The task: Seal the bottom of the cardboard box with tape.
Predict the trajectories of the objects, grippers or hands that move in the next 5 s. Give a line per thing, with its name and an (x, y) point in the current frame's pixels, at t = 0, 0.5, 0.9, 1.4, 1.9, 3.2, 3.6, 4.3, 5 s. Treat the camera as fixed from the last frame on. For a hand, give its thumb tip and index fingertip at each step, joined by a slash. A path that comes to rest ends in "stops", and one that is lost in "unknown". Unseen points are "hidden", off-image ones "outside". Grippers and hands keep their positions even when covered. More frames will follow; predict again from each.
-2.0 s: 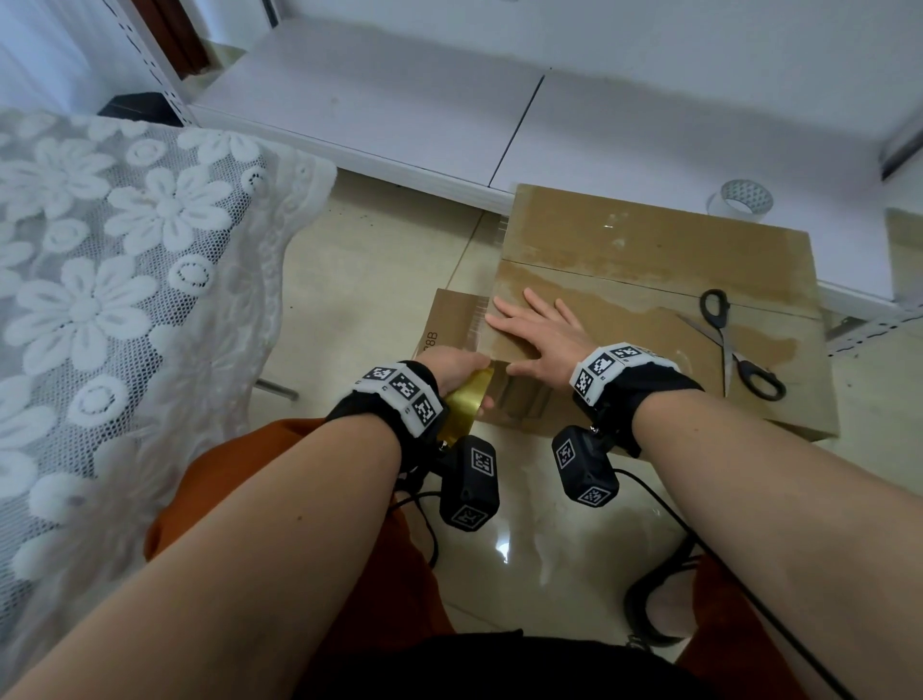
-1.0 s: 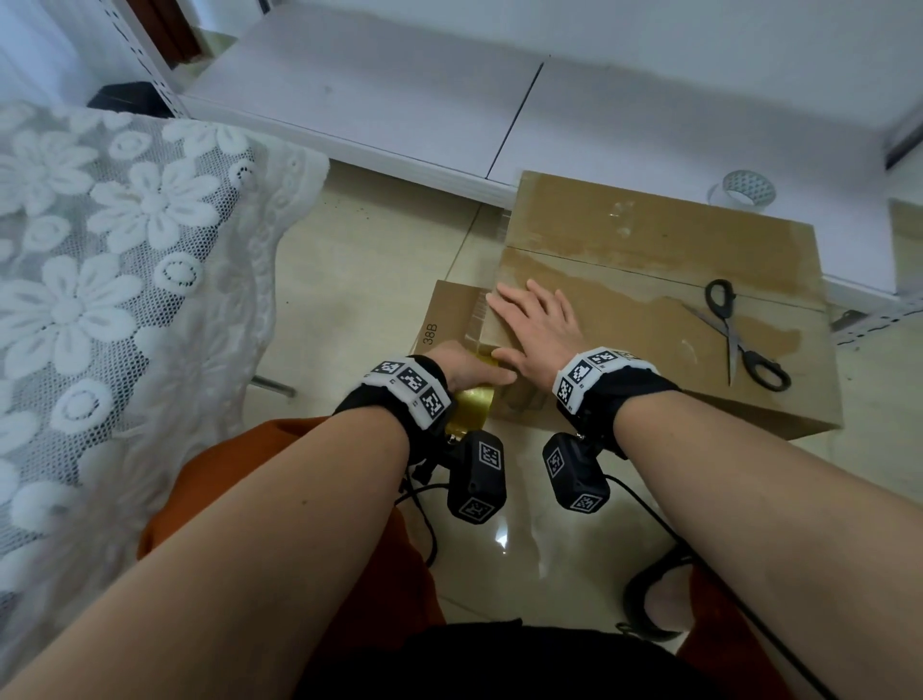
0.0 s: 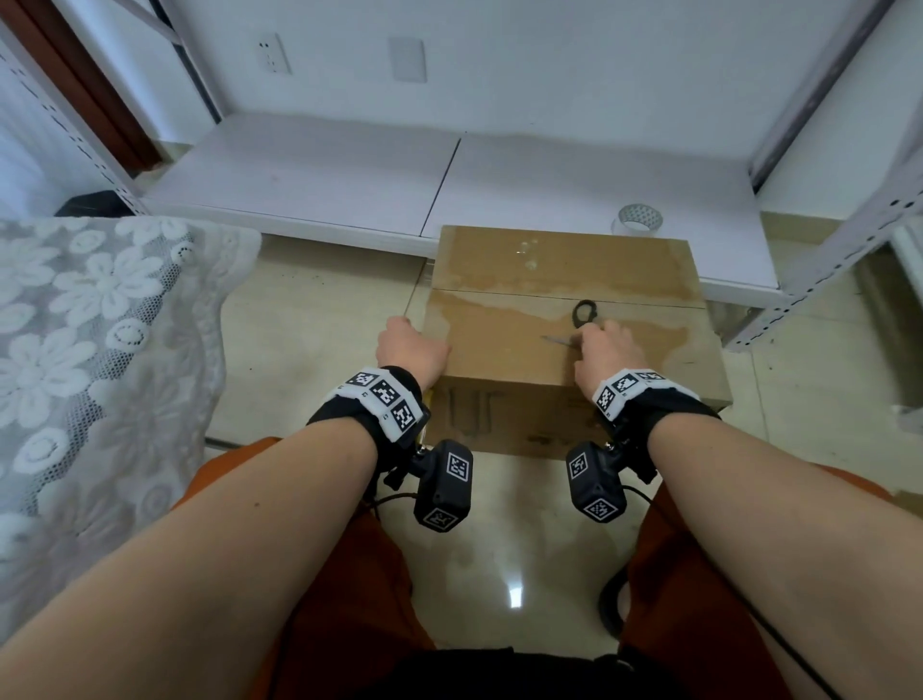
black-handled scissors: (583, 329) (551, 340) (523, 342) (490, 324) (477, 324) (461, 403) (471, 402) (444, 395) (453, 399)
left hand: (442, 341)/(404, 324) (473, 379)/(469, 381) (507, 382)/(498, 381) (494, 373)/(488, 362) (478, 363)/(472, 352) (426, 391)/(398, 409) (424, 393)/(395, 408) (419, 390)/(400, 408) (419, 387)/(403, 406)
right hand: (586, 360)/(584, 337) (568, 355)/(575, 338) (519, 351)/(525, 346) (523, 313)/(530, 321) (498, 342)/(511, 352) (461, 430)/(502, 422) (473, 429)/(513, 425) (436, 415)/(469, 427) (444, 423)/(477, 423)

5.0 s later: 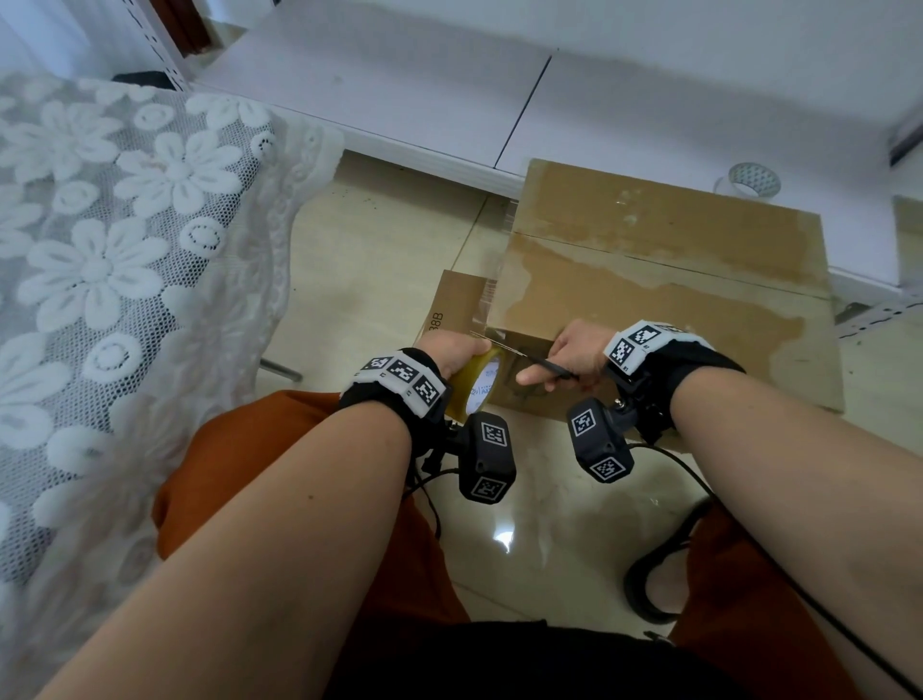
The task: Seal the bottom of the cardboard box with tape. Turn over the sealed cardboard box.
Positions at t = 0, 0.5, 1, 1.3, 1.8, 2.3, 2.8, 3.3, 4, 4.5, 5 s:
yellowish packing tape roll: (472, 382) (472, 394) (498, 399) (518, 391) (521, 291) (296, 42) (11, 129) (87, 166) stops
black-handled scissors: (534, 359) (536, 374) (589, 386) (602, 357) (592, 218) (416, 74) (210, 140) (212, 151) stops
left hand: (492, 340)/(468, 356) (493, 351)/(467, 365) (540, 358)/(505, 380) (546, 335)/(524, 364) (536, 235)/(525, 261) (357, 57)/(349, 74) (86, 134)/(75, 129) (355, 79)/(354, 18) (438, 291)/(439, 294) (457, 292)/(454, 298) (472, 288)/(461, 298)
right hand: (516, 383)/(552, 389) (522, 401)/(555, 403) (582, 415)/(613, 422) (590, 387)/(621, 403) (573, 262)/(591, 279) (429, 111)/(432, 136) (230, 101)/(244, 122) (405, 165)/(420, 198) (488, 323)/(512, 311) (492, 342)/(509, 300) (483, 329)/(510, 308)

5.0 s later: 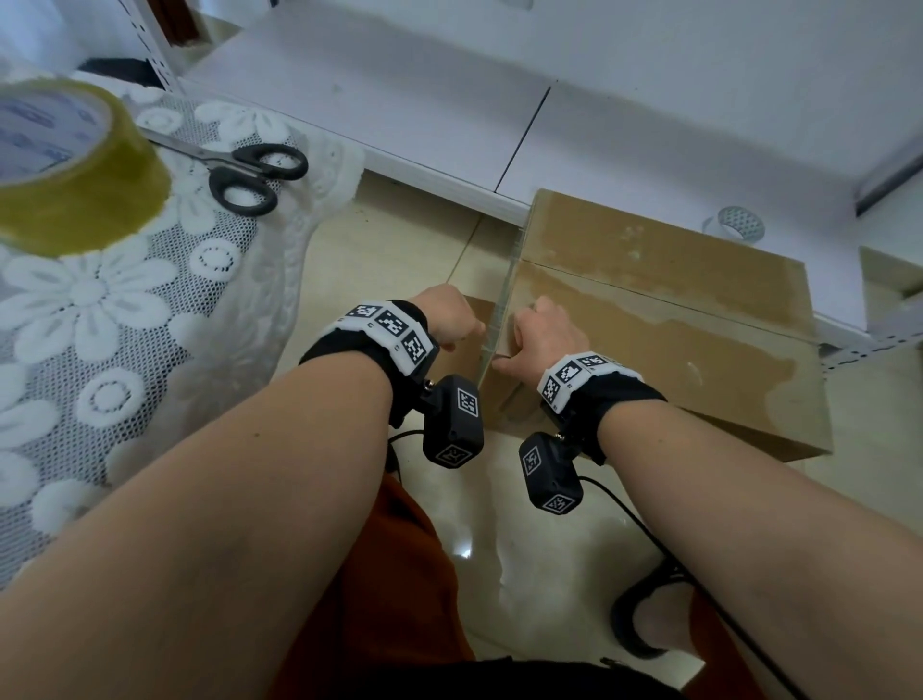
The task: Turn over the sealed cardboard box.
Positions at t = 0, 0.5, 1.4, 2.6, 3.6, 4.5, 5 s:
left hand: (485, 319)/(470, 327) (479, 312)/(467, 320) (486, 316)/(477, 321) (552, 342)/(538, 279) (573, 290)/(529, 256) (586, 238)/(541, 249) (580, 222)/(533, 241)
right hand: (491, 360)/(519, 340) (483, 346)/(517, 339) (502, 388)/(500, 335) (550, 331)/(578, 284) (541, 331)/(553, 291) (534, 312)/(556, 253) (530, 314)/(552, 253)

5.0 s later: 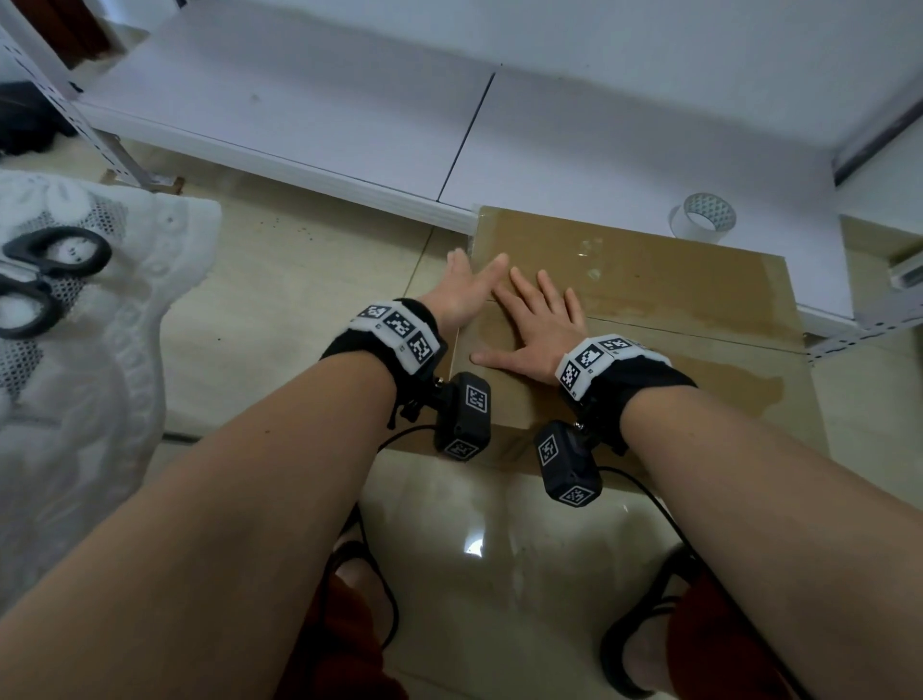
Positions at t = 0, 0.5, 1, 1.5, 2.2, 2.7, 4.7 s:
brown cardboard box: (632, 339) (632, 339) (632, 339) (632, 339) (632, 339) (632, 339) (619, 359)
left hand: (513, 246)/(471, 263) (494, 275)/(484, 306) (515, 244)/(484, 249) (525, 235)/(478, 226) (515, 247)/(486, 208) (492, 216)/(488, 213) (431, 391)/(430, 416)
right hand: (469, 356)/(492, 278) (469, 356)/(490, 280) (474, 353)/(489, 280) (474, 354)/(491, 278) (482, 349)/(486, 272) (474, 357)/(490, 271) (677, 472)/(671, 468)

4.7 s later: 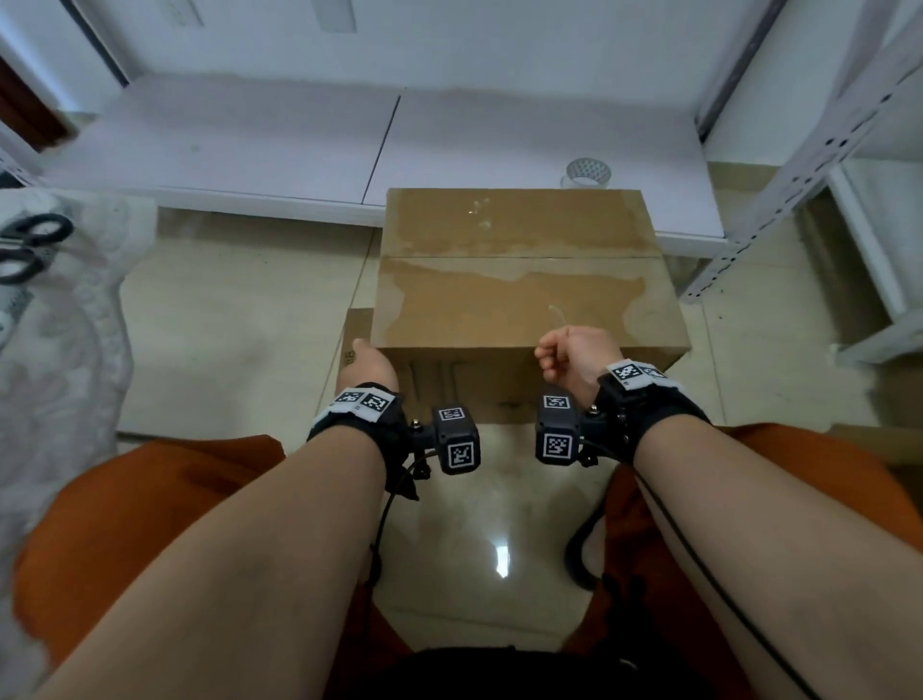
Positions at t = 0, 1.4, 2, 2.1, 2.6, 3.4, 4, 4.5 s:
brown cardboard box: (522, 296) (501, 379) (481, 343) (480, 323) (476, 320) (481, 326) (487, 302) (492, 300)
left hand: (359, 337)/(371, 369) (336, 297)/(318, 286) (391, 349)/(376, 321) (406, 358)/(404, 341) (403, 413)/(411, 417) (418, 444)/(419, 457) (414, 427)/(427, 436) (446, 411)/(437, 399)
right hand: (557, 357)/(544, 349) (653, 291)/(677, 292) (602, 348)/(614, 346) (600, 363)/(594, 367) (492, 404)/(496, 428) (477, 468)/(487, 441) (500, 447)/(488, 424) (506, 412)/(506, 416)

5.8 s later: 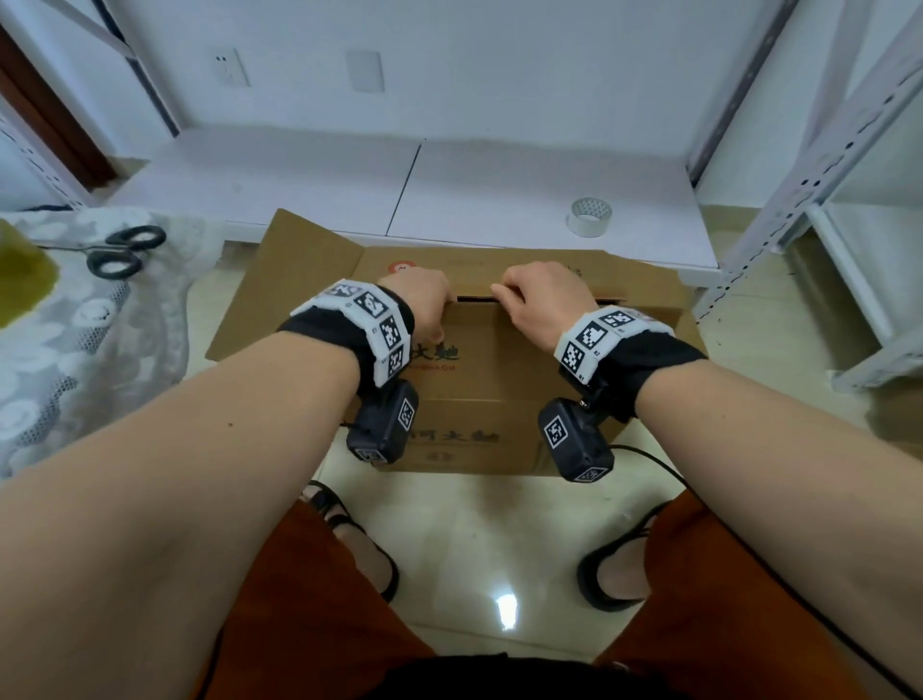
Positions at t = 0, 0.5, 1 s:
left hand: (442, 334)/(448, 317) (448, 389)/(460, 275) (428, 407)/(463, 286)
right hand: (493, 283)/(514, 310) (483, 402)/(481, 360) (495, 416)/(458, 333)

